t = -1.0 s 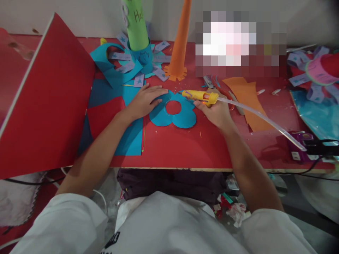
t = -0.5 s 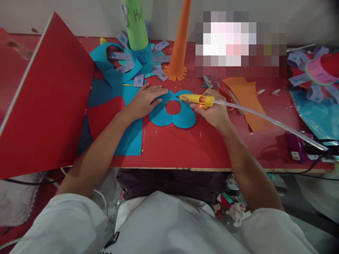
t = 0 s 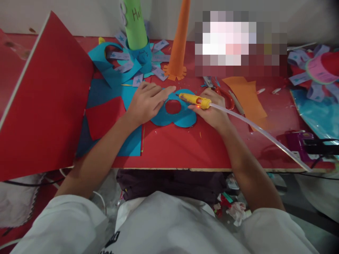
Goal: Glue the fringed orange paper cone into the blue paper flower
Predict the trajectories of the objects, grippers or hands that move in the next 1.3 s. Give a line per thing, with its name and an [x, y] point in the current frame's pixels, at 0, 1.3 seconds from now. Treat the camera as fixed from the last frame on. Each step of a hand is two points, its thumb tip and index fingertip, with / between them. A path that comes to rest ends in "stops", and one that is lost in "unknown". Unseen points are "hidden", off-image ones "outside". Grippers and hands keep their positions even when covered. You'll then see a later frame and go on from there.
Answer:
left hand: [165, 97]/[174, 89] [180, 116]/[192, 106]

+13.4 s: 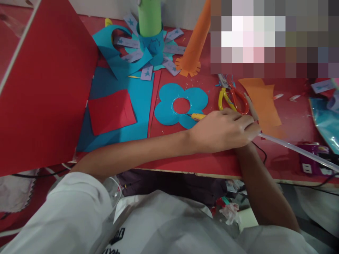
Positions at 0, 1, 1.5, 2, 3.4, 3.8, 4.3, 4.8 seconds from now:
yellow hot glue gun: [208, 119] [210, 115] [210, 114] [216, 114] [212, 95] [211, 95] [215, 99] [220, 97]
left hand: [250, 125]/[241, 129] [243, 125]/[244, 126] [245, 126]/[246, 126] [205, 100]/[232, 81] [168, 103]/[178, 88] [169, 103]/[178, 89] unknown

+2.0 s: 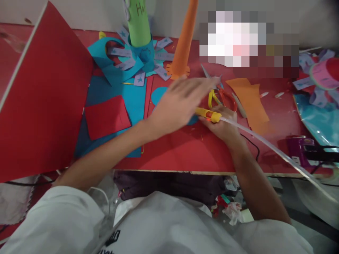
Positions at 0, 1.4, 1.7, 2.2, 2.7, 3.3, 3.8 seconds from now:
yellow hot glue gun: [207, 114] [202, 97] [201, 97] [205, 100] [209, 99] [214, 96] [196, 92]
left hand: [193, 102]/[216, 84] [162, 107]/[170, 92] [162, 107]/[170, 92] unknown
right hand: [197, 116]/[204, 119] [191, 102]/[202, 104] [191, 102]/[203, 106] [194, 105]/[204, 108] unknown

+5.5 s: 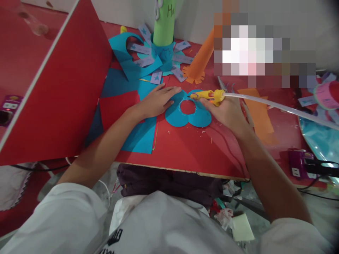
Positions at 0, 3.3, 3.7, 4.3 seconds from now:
yellow hot glue gun: [209, 95] [201, 109] [203, 108] [206, 113]
right hand: [199, 99]/[207, 105] [193, 112]/[201, 117] [195, 111]/[198, 117] [196, 116]/[204, 123]

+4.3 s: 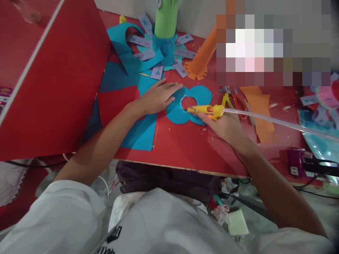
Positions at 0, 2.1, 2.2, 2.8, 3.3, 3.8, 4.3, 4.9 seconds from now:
yellow hot glue gun: [208, 110] hidden [233, 114] [262, 116] [282, 117] [287, 123] stops
blue paper flower: [189, 104] [189, 104] [189, 104] [189, 104] [189, 104] [189, 104] [190, 105] [208, 124]
left hand: [173, 99]/[185, 87] [173, 98]/[184, 86] [173, 98]/[184, 86] [173, 97]/[184, 86] [174, 97]/[184, 86] [173, 97]/[183, 86] [196, 63]/[201, 30] [217, 49]/[219, 34]

